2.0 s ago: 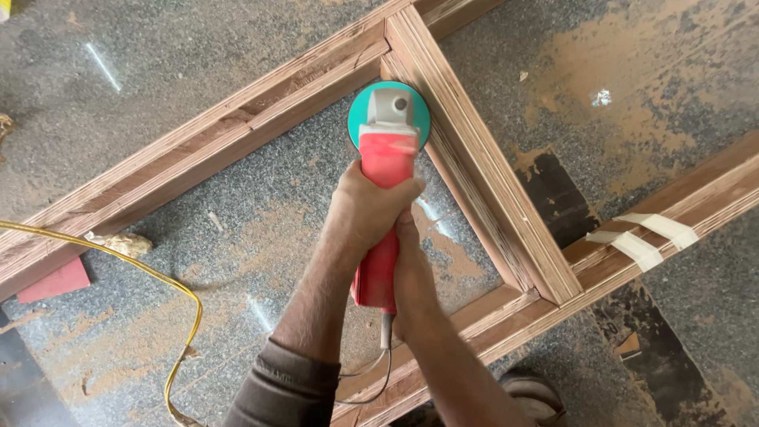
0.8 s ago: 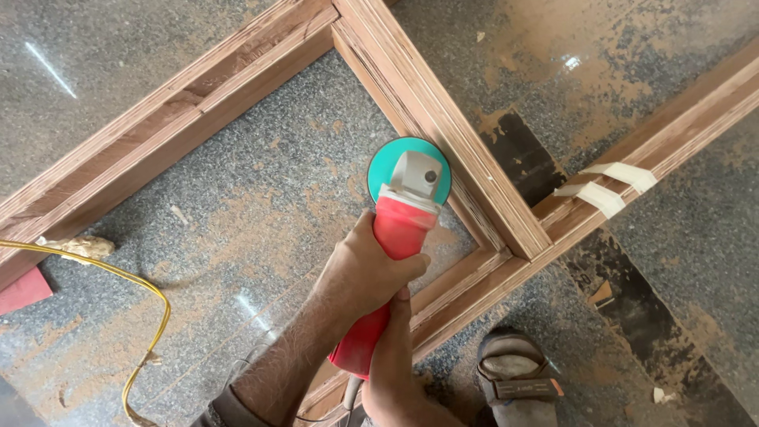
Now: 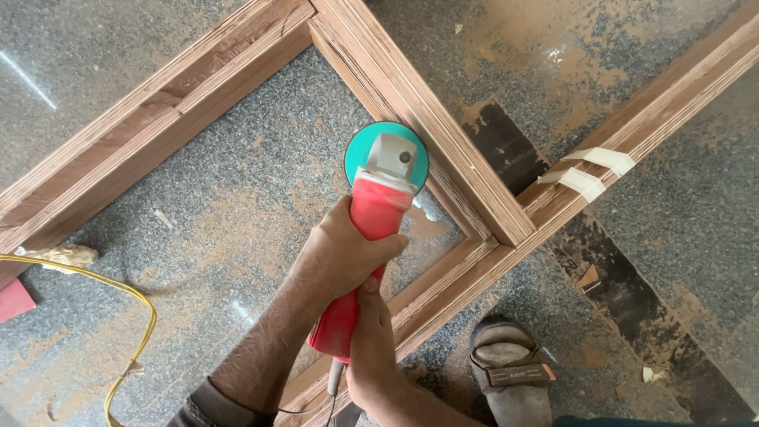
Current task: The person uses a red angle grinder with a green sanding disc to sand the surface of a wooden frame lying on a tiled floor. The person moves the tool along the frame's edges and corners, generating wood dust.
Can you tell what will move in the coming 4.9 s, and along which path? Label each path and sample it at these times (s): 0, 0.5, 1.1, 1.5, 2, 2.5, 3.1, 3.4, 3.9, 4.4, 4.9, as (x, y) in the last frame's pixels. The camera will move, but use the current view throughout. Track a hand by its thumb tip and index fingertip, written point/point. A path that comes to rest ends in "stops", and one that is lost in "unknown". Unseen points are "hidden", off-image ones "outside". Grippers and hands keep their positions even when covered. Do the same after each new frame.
red angle grinder with green disc: (376, 216) (402, 249) (418, 275) (403, 261) (308, 181) (223, 241) (264, 134) (303, 98) (310, 91) (307, 93) (240, 150)
left hand: (402, 246)/(371, 217) (417, 279)/(391, 240) (433, 309)/(407, 256) (416, 290)/(398, 250) (343, 185)/(309, 171) (229, 213)/(259, 209) (245, 91)/(266, 115) (286, 46)/(302, 82) (284, 21)/(303, 65) (284, 33)/(301, 75) (222, 104)/(248, 127)
right hand: (375, 283)/(340, 282) (335, 333)/(340, 305) (326, 350)/(335, 316) (320, 348)/(329, 316) (365, 230)/(326, 246) (298, 253)/(295, 329) (319, 149)/(318, 197) (353, 121)/(339, 169) (364, 124)/(352, 180) (360, 120)/(348, 176) (292, 157)/(300, 217)

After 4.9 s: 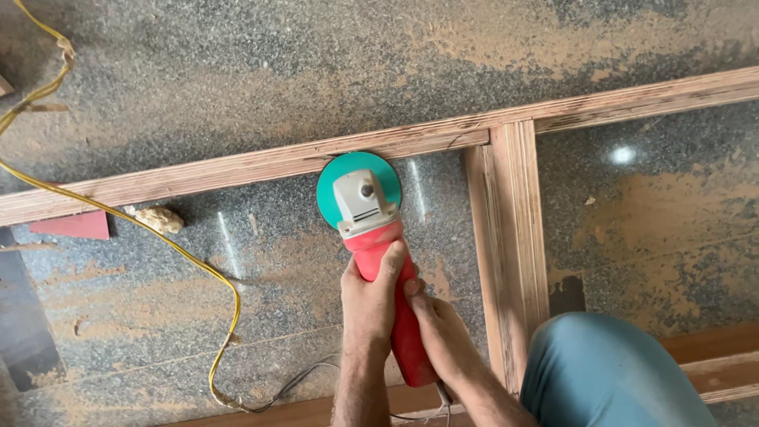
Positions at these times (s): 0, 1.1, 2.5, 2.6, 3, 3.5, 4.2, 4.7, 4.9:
red angle grinder with green disc: (379, 255) (346, 262) (349, 263) (356, 262) (358, 263) (371, 258) (384, 259) (361, 257) (385, 256)
left hand: (398, 245)/(397, 246) (357, 263)/(360, 260) (361, 261)/(361, 255) (368, 263)/(365, 253) (371, 264)/(366, 256) (384, 266)/(377, 254) (400, 268)/(390, 254) (375, 263)/(371, 251) (399, 265)/(392, 252)
right hand: (417, 285)/(392, 311) (382, 293)/(360, 331) (381, 293)/(364, 315) (388, 292)/(371, 306) (390, 296)/(367, 312) (401, 294)/(382, 297) (413, 293)/(396, 293) (393, 290)/(376, 297) (416, 294)/(399, 291)

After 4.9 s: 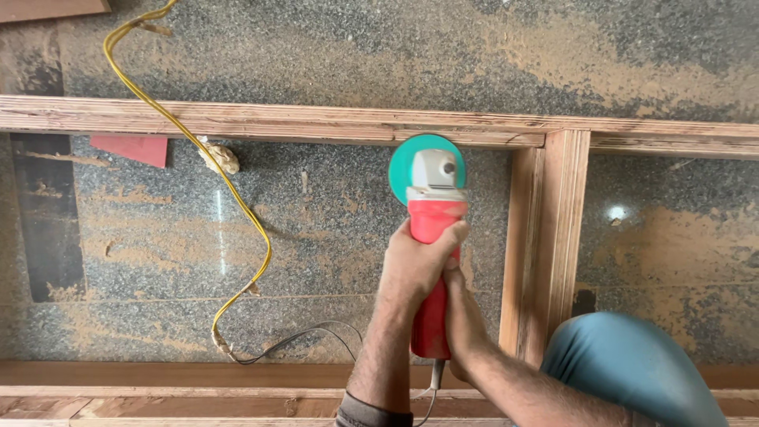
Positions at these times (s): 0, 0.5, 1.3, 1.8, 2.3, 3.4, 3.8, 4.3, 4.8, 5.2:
red angle grinder with green disc: (434, 228) (473, 232) (463, 230) (496, 227) (455, 231) (513, 225) (482, 232) (454, 225) (488, 226) (445, 223)
left hand: (460, 228)/(443, 224) (502, 230)/(482, 226) (496, 229)/(477, 226) (527, 230)/(504, 222) (485, 231)/(466, 225) (548, 233)/(518, 222) (515, 233)/(489, 227) (482, 225)/(461, 219) (515, 231)/(493, 225) (472, 225)/(450, 218)
right hand: (460, 266)/(430, 271) (496, 269)/(465, 277) (489, 265)/(450, 279) (513, 267)/(481, 269) (477, 270)/(442, 276) (529, 259)/(497, 261) (506, 269)/(480, 272) (482, 263)/(451, 264) (512, 264)/(483, 276) (470, 257)/(446, 265)

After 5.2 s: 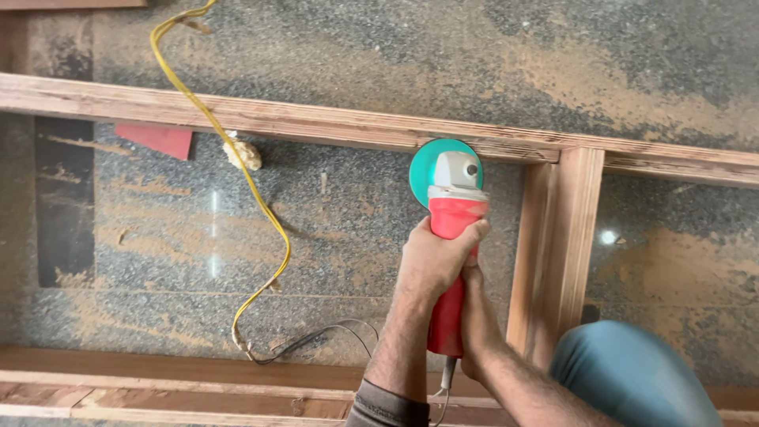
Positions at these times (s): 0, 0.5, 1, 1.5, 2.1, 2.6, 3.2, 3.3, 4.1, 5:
red angle grinder with green disc: (454, 227) (344, 222) (362, 211) (287, 212) (317, 211) (324, 216) (354, 218) (387, 218) (403, 219) (380, 227)
left hand: (483, 227)/(460, 222) (362, 211)/(355, 213) (379, 208)/(374, 214) (302, 199)/(306, 207) (334, 208)/(334, 212) (344, 211)/(339, 215) (375, 219)/(366, 218) (408, 221)/(396, 216) (423, 219)/(406, 216) (403, 219)/(391, 221)
right hand: (479, 260)/(452, 270) (375, 246)/(349, 287) (388, 241)/(355, 264) (316, 236)/(299, 278) (341, 243)/(312, 277) (348, 249)/(319, 283) (377, 255)/(345, 271) (405, 255)/(381, 263) (416, 257)/(396, 262) (409, 259)/(374, 278)

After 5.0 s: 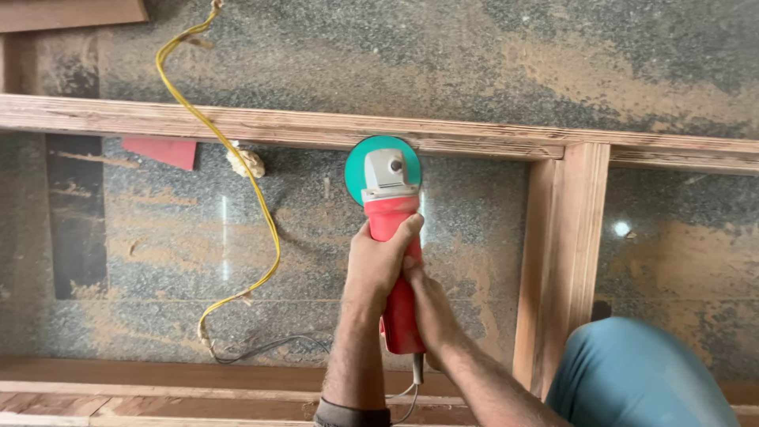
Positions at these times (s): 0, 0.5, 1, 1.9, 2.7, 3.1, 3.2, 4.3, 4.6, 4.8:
red angle grinder with green disc: (393, 227) (471, 226) (456, 228) (426, 228) (321, 293) (126, 326) (60, 294) (54, 298) (47, 328) (80, 315)
yellow power cable: (225, 140) (225, 140) (225, 140) (225, 140) (225, 140) (225, 140) (225, 140) (225, 140) (282, 66) (595, 22)
left hand: (417, 219)/(404, 220) (499, 228)/(472, 224) (485, 227)/(465, 224) (450, 229)/(435, 224) (346, 297)/(353, 283) (163, 324)/(190, 312) (108, 306)/(127, 292) (86, 323)/(109, 295) (89, 344)/(89, 294) (121, 334)/(112, 295)
right hand: (422, 260)/(387, 278) (489, 267)/(462, 270) (478, 264)/(452, 270) (444, 267)/(415, 270) (355, 389)/(376, 355) outside/(194, 422) (218, 402)/(201, 396) (238, 172)/(268, 151) (385, 148)/(381, 143) (618, 105)/(642, 71)

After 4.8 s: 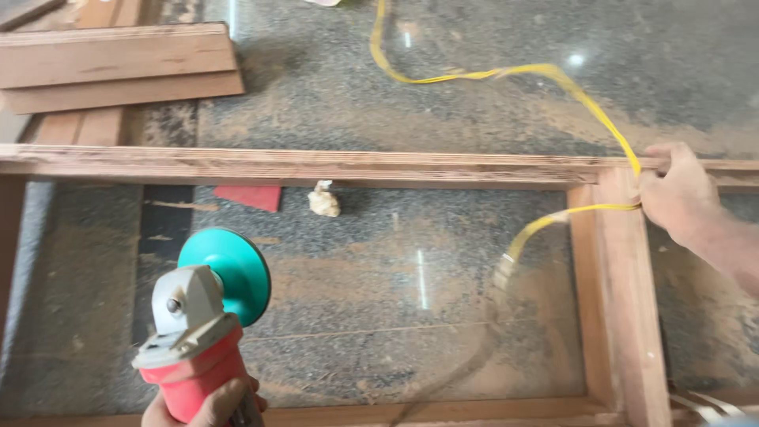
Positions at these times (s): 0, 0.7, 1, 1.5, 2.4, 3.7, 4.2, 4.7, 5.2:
red angle grinder with green disc: (197, 370) outside outside (214, 411) (409, 265) (358, 249) (333, 257) (359, 252) (370, 257)
yellow power cable: (611, 128) (551, 166) stops
left hand: (235, 386)/(217, 352) (182, 407)/(139, 382) outside outside/(235, 401) (442, 267)/(403, 266) (394, 244)/(354, 247) (365, 255)/(341, 254) (382, 251)/(357, 246) (399, 256)/(372, 250)
right hand: (627, 177)/(637, 155) (490, 227)/(508, 190) (310, 229)/(327, 185) (430, 278)/(428, 254) (413, 364)/(408, 319) (389, 283)/(358, 302) (366, 285)/(332, 307) (386, 277)/(347, 293) (397, 281)/(355, 300)

